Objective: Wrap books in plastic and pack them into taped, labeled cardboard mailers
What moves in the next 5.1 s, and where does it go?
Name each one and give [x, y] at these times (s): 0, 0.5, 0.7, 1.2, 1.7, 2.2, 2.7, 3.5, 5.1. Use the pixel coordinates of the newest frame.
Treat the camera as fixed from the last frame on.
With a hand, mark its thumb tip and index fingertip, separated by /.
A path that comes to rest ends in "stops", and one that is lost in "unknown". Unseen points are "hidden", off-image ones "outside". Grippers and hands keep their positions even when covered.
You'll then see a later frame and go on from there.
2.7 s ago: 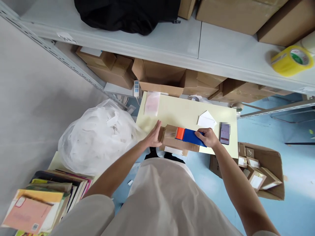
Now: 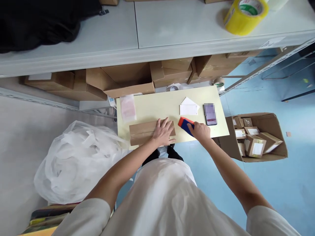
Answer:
small brown cardboard box: [150, 133] [150, 136] [150, 136] [151, 132] [155, 128] [156, 129] [159, 128] [158, 127] [157, 119]
blue and orange tape dispenser: [188, 126] [195, 125] [194, 125] [197, 127] stops
left hand: [175, 139]/[175, 128] [141, 136]/[128, 126] [133, 139]/[122, 130] [129, 133]/[132, 125] [137, 127]/[141, 124] [139, 142]/[139, 138] [131, 129]/[133, 132] [150, 139]/[142, 128] [128, 114]/[126, 112]
right hand: [188, 125]/[193, 129] [194, 132]/[196, 128] [188, 134]/[196, 123] [167, 128]/[168, 120] [172, 121]/[169, 121] [175, 144]/[176, 134] [182, 121]/[181, 118] [167, 137]/[175, 125] [165, 130]/[175, 113]

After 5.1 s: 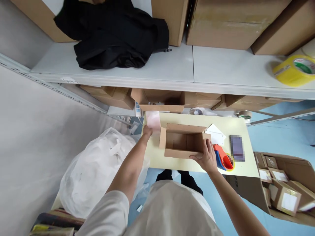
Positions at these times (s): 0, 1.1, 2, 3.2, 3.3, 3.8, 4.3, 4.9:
small brown cardboard box: [184, 141] [183, 141] [187, 145] [186, 148] [185, 146] [184, 149] [187, 148] [187, 146]
pink plastic-wrapped book: [153, 121] [188, 144] [185, 147] [185, 147] [185, 147] hidden hidden hidden
left hand: [154, 129]/[151, 126] [175, 139]/[180, 137] [162, 147]/[167, 142] [166, 151]/[164, 139] [166, 149]/[162, 137] [165, 149]/[163, 137] [182, 158]/[181, 140] [184, 155]/[182, 141]
right hand: [191, 155]/[204, 140] [189, 154]/[202, 140] [209, 152]/[209, 146] [202, 157]/[202, 149] [201, 154]/[207, 141] [200, 155]/[196, 144] [197, 155]/[199, 141] [218, 164]/[220, 160]

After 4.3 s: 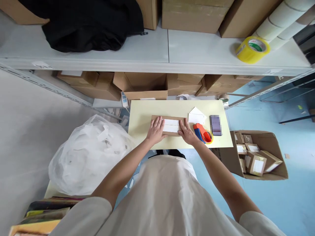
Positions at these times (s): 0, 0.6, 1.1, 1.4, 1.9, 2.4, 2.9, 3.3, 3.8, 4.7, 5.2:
blue and orange tape dispenser: [202, 134] [204, 133] [193, 115] [175, 119] [177, 120] [177, 121] [177, 123] [173, 124] [174, 123] [176, 122] [197, 124]
left hand: [167, 136]/[164, 120] [169, 133]/[166, 121] [170, 136]/[167, 123] [169, 137]/[167, 125] [166, 115]/[168, 118] [165, 118]/[165, 121] [161, 119]/[165, 122] [154, 121]/[156, 125] [147, 126]/[149, 128] [161, 137]/[159, 115] [162, 135]/[162, 117]
right hand: [180, 132]/[181, 120] [199, 139]/[201, 136] [199, 114]/[204, 121] [178, 115]/[187, 120] [181, 114]/[188, 120] [181, 115]/[187, 121] [181, 117]/[189, 122] [177, 119]/[184, 124] [176, 118]/[185, 124] [177, 118]/[184, 124] [198, 121]/[206, 124]

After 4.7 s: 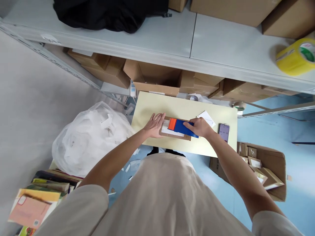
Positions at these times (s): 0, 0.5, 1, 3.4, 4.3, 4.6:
small brown cardboard box: [173, 130] [176, 127] [174, 123] [165, 129] [167, 124] [171, 123]
blue and orange tape dispenser: [182, 127] [203, 132] [200, 132] [208, 143] stops
left hand: [163, 137]/[165, 114] [164, 135]/[167, 117] [185, 140]/[186, 121] [152, 122]/[151, 121] [155, 125]/[158, 119] [172, 134]/[174, 120]
right hand: [184, 123]/[191, 130] [206, 129]/[214, 134] [202, 128]/[207, 134] [181, 132]/[181, 129] [179, 131]/[180, 127] [197, 138]/[199, 135]

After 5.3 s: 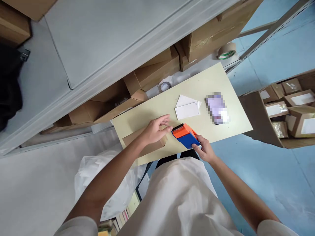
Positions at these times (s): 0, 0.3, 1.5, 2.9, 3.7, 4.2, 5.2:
small brown cardboard box: [145, 141] [145, 141] [148, 143] [141, 142] [140, 145] [135, 138] [133, 141]
blue and orange tape dispenser: [186, 136] [183, 136] [174, 151] [167, 129] [177, 154] [176, 126] [173, 127]
left hand: [170, 129]/[170, 117] [177, 124]/[176, 126] [157, 133]/[158, 127] [153, 138]/[153, 120] [151, 134]/[146, 117] [150, 127]/[148, 120] [155, 130]/[151, 116]
right hand: [192, 145]/[191, 143] [191, 143]/[191, 142] [176, 145]/[174, 149] [170, 121]/[169, 123] [180, 159]/[174, 145] [181, 131]/[171, 123] [177, 133]/[170, 120]

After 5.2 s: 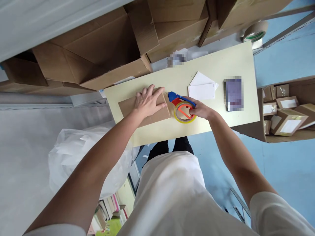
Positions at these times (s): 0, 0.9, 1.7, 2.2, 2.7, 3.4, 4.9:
small brown cardboard box: [145, 109] [150, 106] [151, 107] [148, 104] [149, 110] [146, 109] [148, 122]
blue and orange tape dispenser: [183, 108] [172, 92] [184, 115] [182, 105] [183, 124] [187, 115] hidden
left hand: [166, 106]/[163, 88] [154, 96]/[148, 75] [148, 104]/[132, 89] [156, 105]/[149, 86] [157, 108]/[143, 90] [165, 114]/[161, 93] [139, 122]/[127, 108]
right hand: [191, 113]/[183, 97] [177, 98]/[172, 82] [188, 122]/[185, 105] [189, 111]/[183, 96] [185, 132]/[184, 114] [196, 115]/[181, 107] unknown

